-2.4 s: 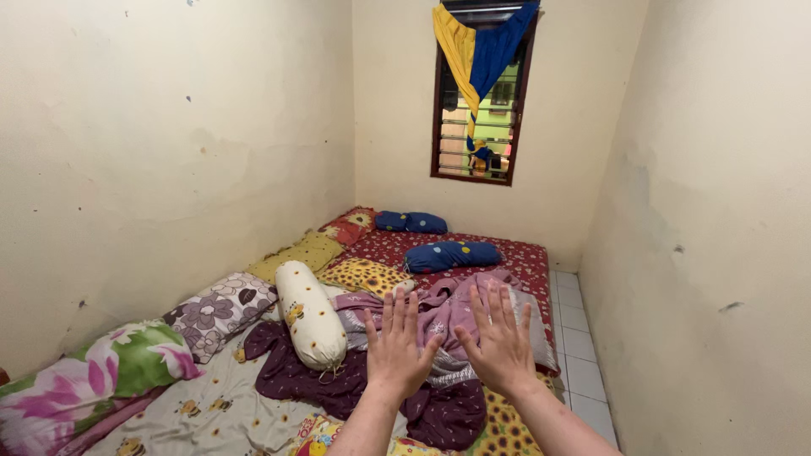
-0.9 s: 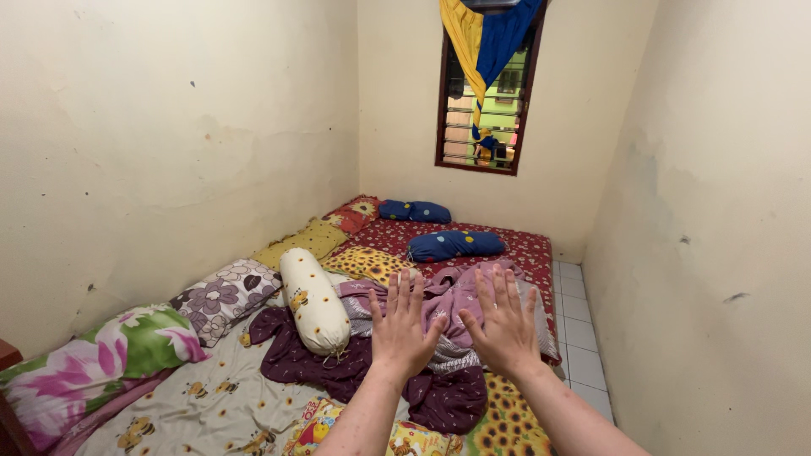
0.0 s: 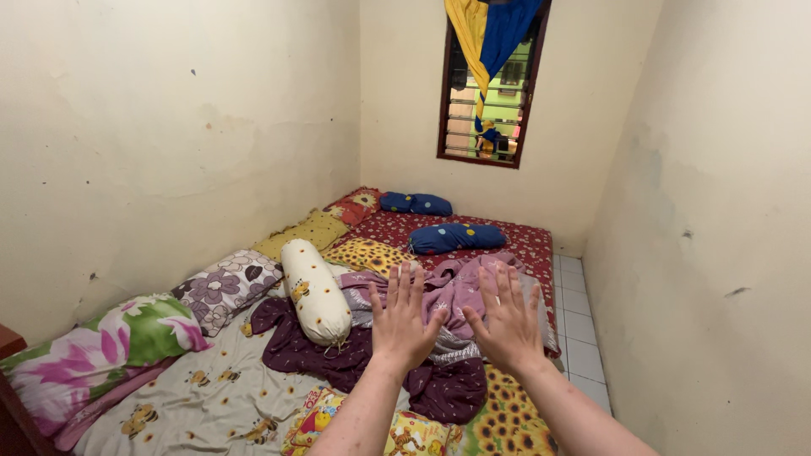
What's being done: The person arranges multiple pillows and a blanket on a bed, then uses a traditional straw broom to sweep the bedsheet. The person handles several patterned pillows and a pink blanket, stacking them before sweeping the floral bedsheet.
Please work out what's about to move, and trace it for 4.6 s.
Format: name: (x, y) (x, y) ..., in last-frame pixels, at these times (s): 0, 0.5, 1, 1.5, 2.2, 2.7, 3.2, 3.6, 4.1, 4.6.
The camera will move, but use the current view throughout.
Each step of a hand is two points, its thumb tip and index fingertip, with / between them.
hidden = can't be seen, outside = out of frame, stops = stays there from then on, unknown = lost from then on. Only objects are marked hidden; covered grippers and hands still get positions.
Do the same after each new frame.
left hand: (442, 310)/(415, 267) (464, 313)/(441, 268) (533, 324)/(514, 277) (605, 291)/(585, 250) (621, 285)/(602, 252) (589, 242)/(575, 217) (572, 209)/(560, 189) (561, 202)/(549, 185) (547, 196)/(535, 181) (534, 197)/(521, 184)
right hand: (465, 309)/(485, 269) (481, 314)/(503, 275) (557, 329)/(584, 295) (632, 297)/(655, 268) (646, 285)/(660, 262) (607, 245)/(618, 228) (584, 208)/(591, 194) (570, 200)/(574, 187) (554, 195)/(555, 183) (538, 197)/(536, 187)

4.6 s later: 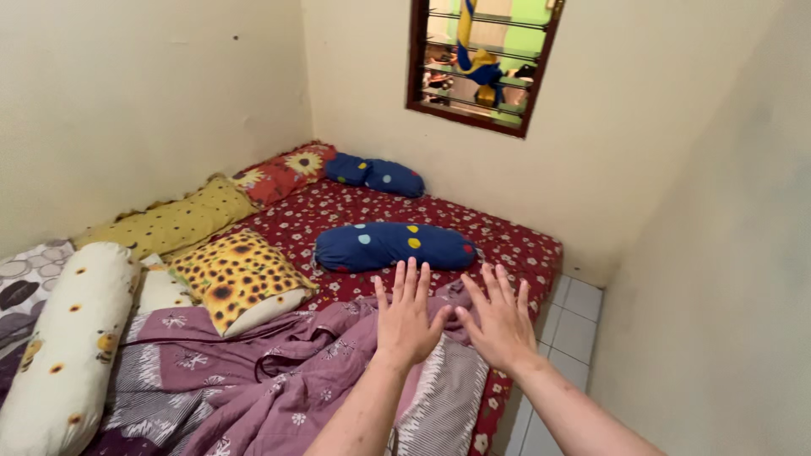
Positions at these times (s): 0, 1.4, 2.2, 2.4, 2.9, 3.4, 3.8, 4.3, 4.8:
pink snowflake-pattern blanket: (291, 377) (291, 377) (289, 398) (288, 390) (292, 376) (230, 392) (191, 453) (342, 361) (342, 361)
white pillow with purple flowers: outside outside (363, 434) (342, 434) outside outside outside outside outside
left hand: (448, 307)/(422, 262) (376, 447)/(365, 408) (338, 436)/(336, 439) (317, 435)/(317, 432) (241, 440)/(241, 436) outside outside outside/(249, 449) (373, 455)/(363, 421)
right hand: (459, 309)/(466, 274) (395, 410)/(397, 381) (383, 420)/(381, 415) (369, 434)/(372, 410) (309, 433)/(321, 381) (187, 450)/(175, 433) outside outside/(282, 432) (384, 439)/(389, 412)

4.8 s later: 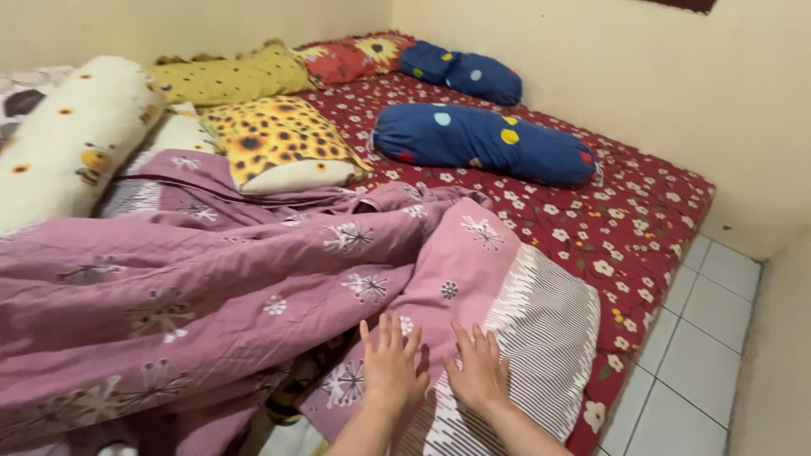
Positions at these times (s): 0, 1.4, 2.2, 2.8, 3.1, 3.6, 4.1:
pink snowflake-pattern blanket: (215, 285) (215, 285) (215, 285) (215, 285) (215, 285) (364, 254) (131, 304)
pink pillow with striped end: (488, 317) (305, 274) (84, 315) stops
left hand: (426, 376)/(416, 325) (230, 226)/(211, 231) (232, 326)/(210, 283) (315, 316)/(315, 282) (322, 306)/(323, 283) (233, 284)/(233, 290) outside
right hand: (444, 359)/(455, 323) (368, 268)/(385, 262) (306, 298)/(316, 268) (343, 327)/(350, 280) (355, 318)/(366, 279) (329, 270)/(349, 267) (101, 352)/(99, 341)

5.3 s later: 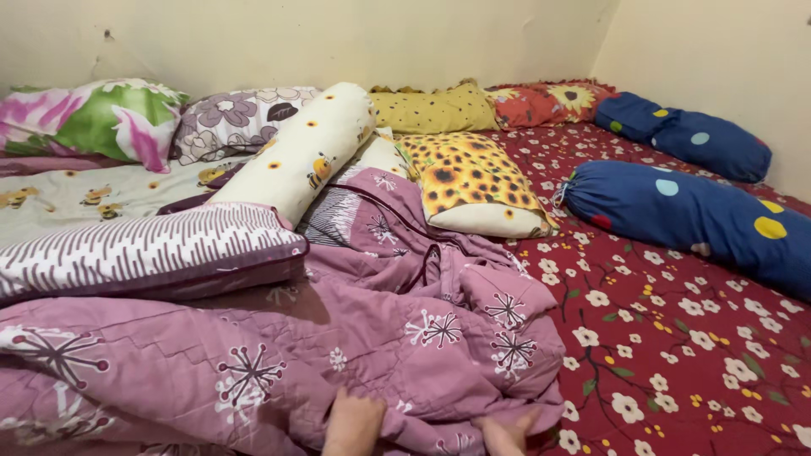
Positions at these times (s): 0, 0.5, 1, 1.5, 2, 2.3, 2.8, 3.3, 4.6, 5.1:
pink snowflake-pattern blanket: (355, 355) (296, 285) (264, 277) (360, 229) stops
left hand: (376, 412)/(377, 410) (343, 290)/(331, 271) (133, 235)/(141, 186) (437, 294)/(431, 235) (607, 272)/(585, 192) (728, 222)/(676, 119) outside outside (630, 19)/outside (544, 1)/outside
right hand: (475, 413)/(543, 405) (271, 296)/(263, 250) (393, 301)/(396, 255) (490, 280)/(491, 231) (686, 244)/(676, 180) outside outside outside outside outside

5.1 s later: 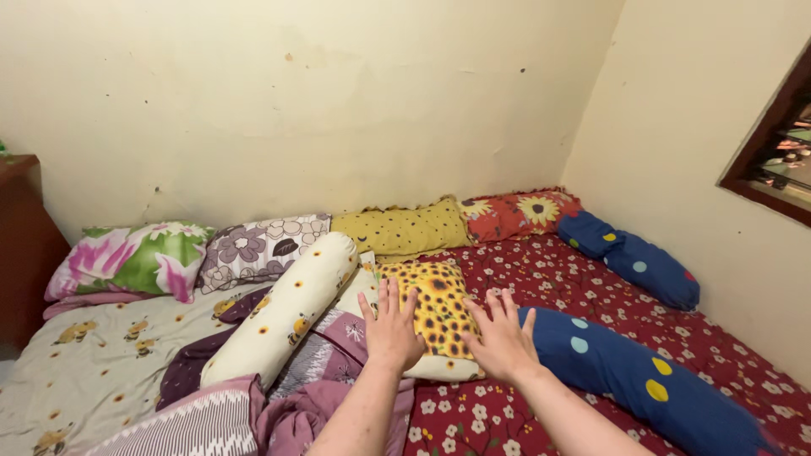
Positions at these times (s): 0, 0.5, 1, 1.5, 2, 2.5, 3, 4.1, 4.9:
left hand: (417, 334)/(412, 288) (440, 322)/(433, 277) (449, 338)/(441, 290) (440, 309)/(435, 266) (425, 266)/(420, 233) (417, 241)/(414, 209) (402, 223)/(397, 195) (404, 288)/(396, 257) (382, 363)/(375, 332)
right hand: (464, 336)/(468, 299) (451, 318)/(456, 282) (468, 333)/(471, 295) (460, 303)/(464, 271) (439, 258)/(442, 234) (434, 234)/(440, 213) (420, 221)/(425, 201) (417, 268)/(418, 246) (392, 359)/(390, 330)

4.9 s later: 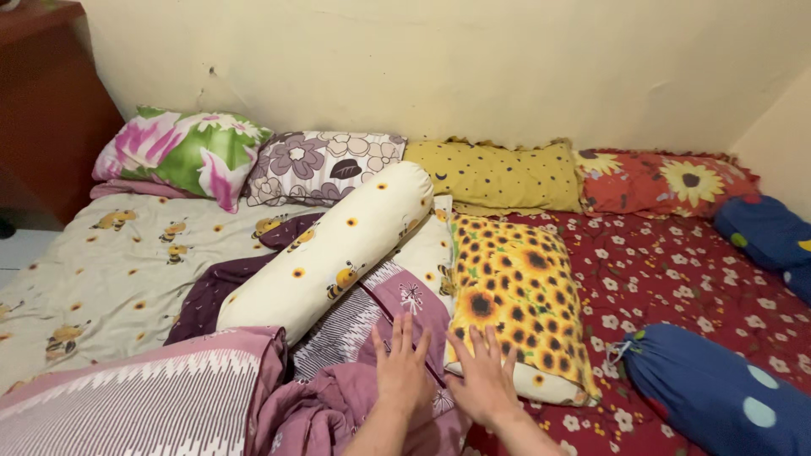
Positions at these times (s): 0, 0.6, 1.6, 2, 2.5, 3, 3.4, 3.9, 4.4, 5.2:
pink snowflake-pattern blanket: (336, 399) (336, 399) (321, 375) (261, 347) (312, 299) stops
left hand: (427, 377)/(425, 326) (405, 402)/(403, 360) (366, 319)/(369, 318) (144, 297)/(118, 272) (363, 307)/(360, 257) (382, 243)/(380, 195) (380, 234)/(377, 187) (382, 241)/(389, 197) (465, 259)/(475, 223) (618, 372)/(636, 323)
right hand: (446, 381)/(450, 332) (431, 422)/(423, 374) (393, 361)/(425, 312) (350, 328)/(370, 277) (368, 304)/(377, 257) (397, 243)/(406, 206) (405, 230)/(414, 196) (414, 228)/(421, 198) (480, 250)/(491, 221) (649, 373)/(671, 345)

